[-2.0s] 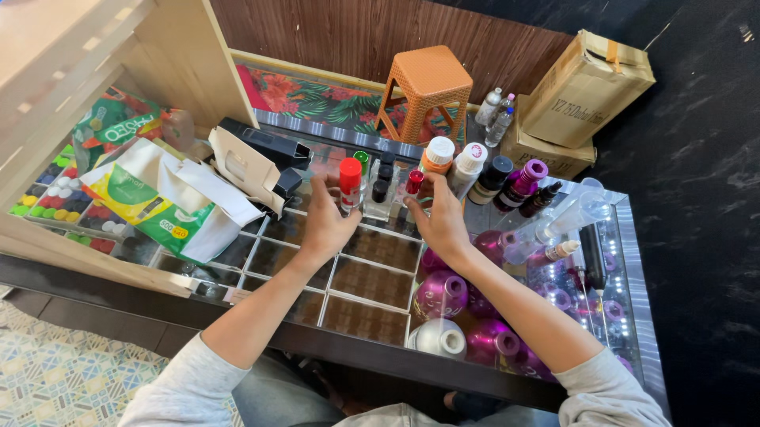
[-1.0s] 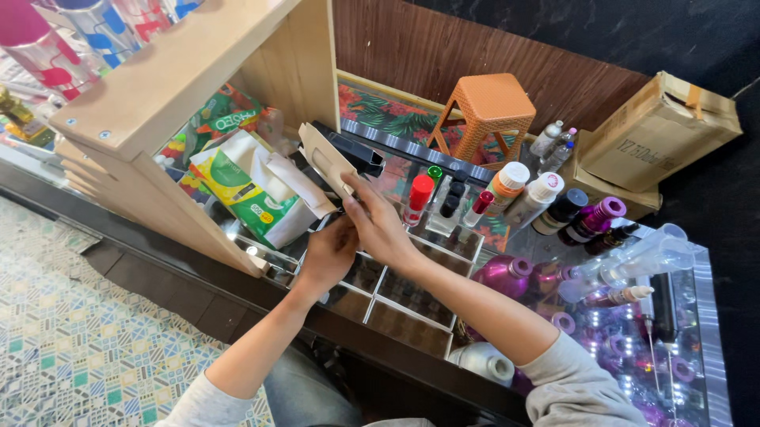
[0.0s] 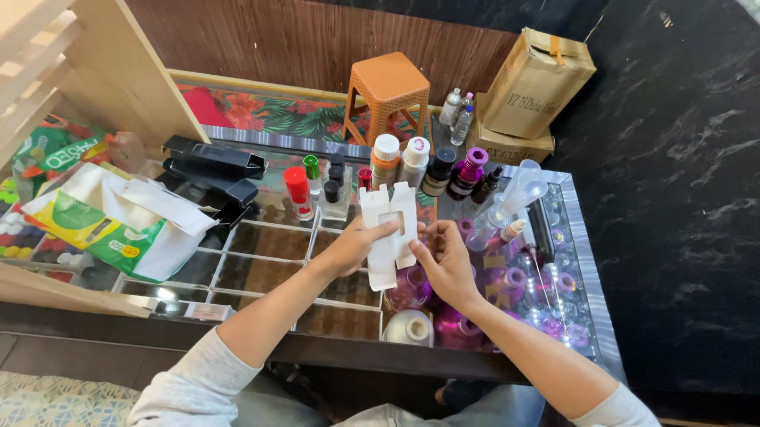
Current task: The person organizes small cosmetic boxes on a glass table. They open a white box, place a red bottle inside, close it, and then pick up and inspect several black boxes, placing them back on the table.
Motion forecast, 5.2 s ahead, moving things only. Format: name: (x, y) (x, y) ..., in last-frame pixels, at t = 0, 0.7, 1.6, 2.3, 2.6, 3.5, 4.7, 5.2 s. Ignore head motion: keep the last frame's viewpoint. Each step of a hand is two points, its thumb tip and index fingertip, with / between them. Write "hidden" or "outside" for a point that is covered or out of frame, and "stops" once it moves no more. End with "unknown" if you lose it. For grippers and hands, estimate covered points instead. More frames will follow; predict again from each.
small white cosmetic box: (388, 235) (385, 246) (376, 245) (374, 254) (371, 251) (396, 229) stops
left hand: (411, 220)/(415, 213) (408, 230)/(405, 223) (409, 244)/(409, 226) (408, 257)/(418, 236) (405, 247)/(415, 222) (415, 260)/(408, 196) (402, 257)/(396, 194) (400, 240)/(405, 208)
right hand: (416, 243)/(428, 234) (410, 222)/(424, 193) (411, 230)/(415, 217) (401, 244)/(413, 228) (403, 242)/(411, 222) (427, 235)/(420, 207) (426, 219)/(426, 209) (417, 224)/(431, 207)

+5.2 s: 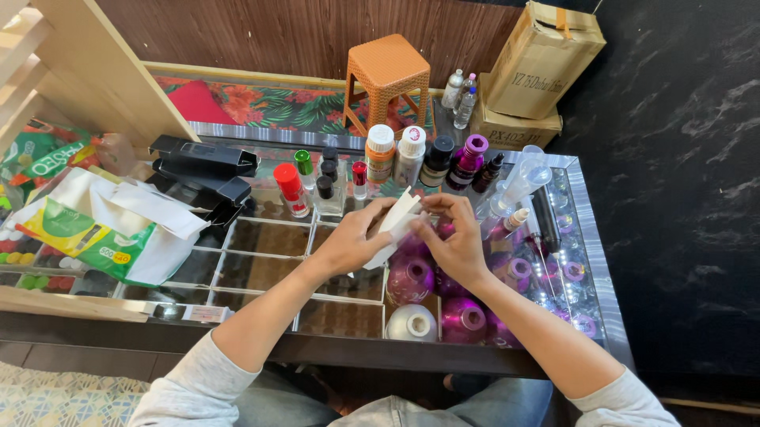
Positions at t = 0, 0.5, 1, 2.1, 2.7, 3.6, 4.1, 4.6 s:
small white cosmetic box: (394, 228) (388, 238) (386, 243) (391, 234) (386, 237) (381, 241) stops
left hand: (396, 237)/(401, 203) (400, 219)/(413, 197) (396, 224)/(401, 210) (397, 235)/(406, 212) (399, 228)/(404, 203) stops
right hand: (414, 220)/(427, 202) (409, 225)/(418, 225) (410, 226)/(419, 227) (409, 232)/(423, 226) (410, 228)/(409, 226) (406, 229)/(411, 215) (403, 230)/(401, 221) (402, 230)/(402, 216)

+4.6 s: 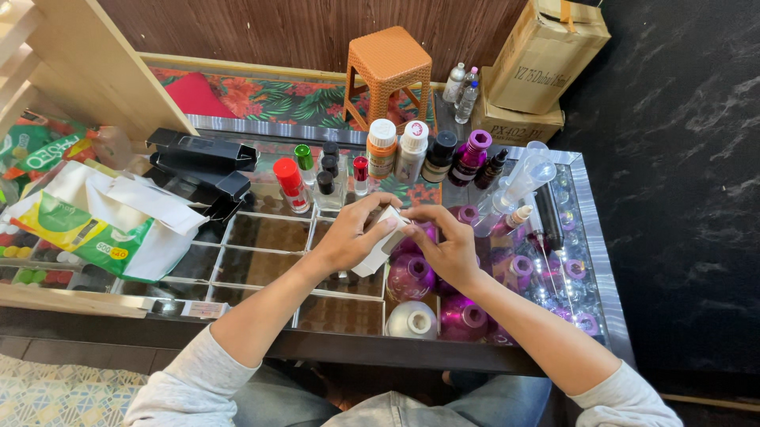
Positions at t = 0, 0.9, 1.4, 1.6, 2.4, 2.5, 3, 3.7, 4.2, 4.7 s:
small white cosmetic box: (381, 241) (404, 238) (408, 221) (404, 213) (401, 215) (400, 216) (391, 226) (389, 241) (355, 237) (350, 232)
small glass bottle with metallic red cap: (360, 176) (360, 176) (360, 176) (360, 176) (360, 176) (360, 176) (360, 176) (360, 176) (360, 176) (385, 177)
left hand: (394, 221)/(399, 206) (396, 218)/(399, 197) (390, 196)/(409, 196) (410, 228)/(404, 196) (393, 211)/(406, 196) (392, 209)/(405, 196) (386, 204)/(393, 201) (402, 235)/(400, 206) (361, 263)/(345, 217) (365, 261)/(345, 208)
right hand: (402, 226)/(403, 213) (431, 221)/(415, 197) (405, 240)/(410, 205) (401, 234)/(414, 196) (413, 220)/(425, 205) (408, 223)/(420, 204) (416, 229)/(409, 196) (403, 254)/(398, 218) (385, 196)/(379, 165) (385, 178)/(402, 159)

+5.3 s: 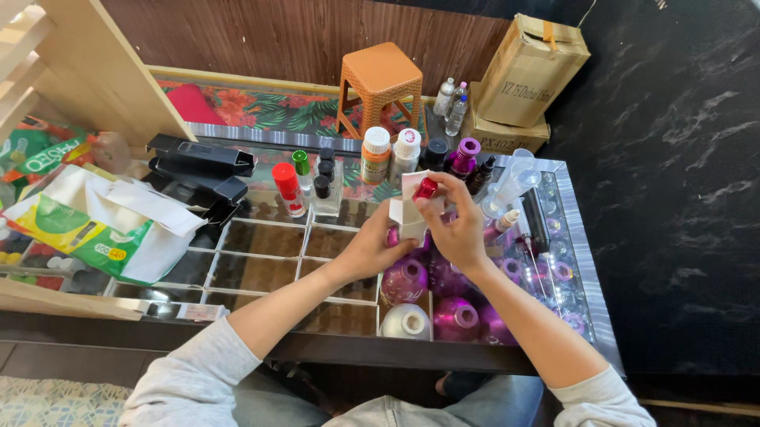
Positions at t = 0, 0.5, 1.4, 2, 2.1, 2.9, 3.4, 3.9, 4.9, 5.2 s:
small white cosmetic box: (408, 215) (402, 213) (405, 211) (409, 215) (410, 217) (408, 216) (405, 210) (409, 211) (461, 188) (461, 190)
small glass bottle with metallic red cap: (422, 196) (409, 212) (405, 215) (408, 219) (409, 221) hidden hidden hidden hidden hidden
left hand: (419, 244)/(411, 197) (414, 240)/(411, 202) (408, 240)/(385, 207) (411, 231)/(407, 204) (411, 227)/(408, 204) (409, 225)/(400, 202) (409, 221)/(407, 213) (406, 222)/(408, 211) (415, 246)/(416, 242) (401, 239)/(401, 234)
right hand: (419, 200)/(431, 174) (405, 218)/(414, 195) (434, 206)/(423, 189) (420, 205)/(418, 185) (420, 213)/(416, 198) (415, 222)/(412, 212) (409, 219)/(409, 208) (408, 233)/(413, 211) (444, 205)/(448, 179) (410, 230)/(407, 224)

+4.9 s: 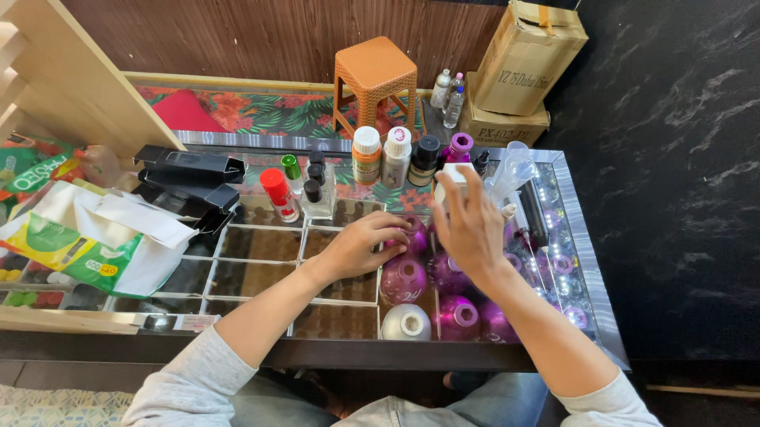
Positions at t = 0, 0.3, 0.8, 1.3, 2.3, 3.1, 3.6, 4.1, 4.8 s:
black cosmetic box: (192, 191) (192, 191) (192, 191) (192, 191) (344, 234) (380, 211) (392, 213) (396, 226) (395, 225)
left hand: (408, 247)/(408, 243) (394, 240)/(394, 235) (343, 267)/(344, 256) (227, 241)/(217, 231) (337, 255)/(335, 260) (399, 240)/(392, 253) (385, 220)/(370, 194) (396, 235)/(385, 198) (392, 232)/(391, 187)
right hand: (436, 204)/(438, 177) (403, 230)/(400, 224) (393, 240)/(399, 217) (238, 236)/(215, 208) (382, 254)/(374, 236) (403, 255)/(411, 235) (411, 235)/(400, 217) (407, 234)/(408, 196) (414, 225)/(415, 199)

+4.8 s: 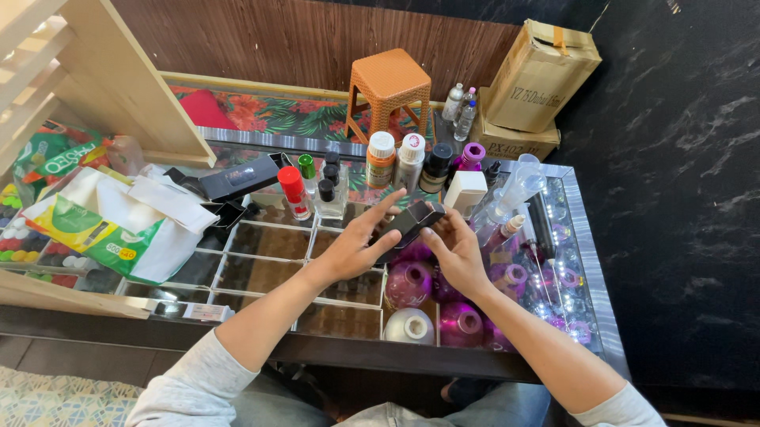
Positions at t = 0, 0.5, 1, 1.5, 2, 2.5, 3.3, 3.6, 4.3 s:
black cosmetic box: (405, 228) (404, 231) (400, 231) (399, 230) (399, 231) (400, 233) (399, 228) (401, 238) (397, 242)
left hand: (403, 233)/(404, 190) (412, 250)/(418, 207) (402, 251)/(411, 204) (404, 249)/(407, 202) (405, 250)/(408, 204) (404, 251)/(411, 206) (406, 253)/(385, 195) (401, 259)/(398, 218) (396, 264)/(394, 216)
right hand: (424, 229)/(426, 203) (435, 228)/(422, 204) (425, 233)/(428, 212) (424, 233)/(426, 219) (421, 233)/(424, 220) (421, 235)/(423, 222) (415, 256)/(413, 211) (411, 262)/(416, 223) (410, 267)/(412, 212)

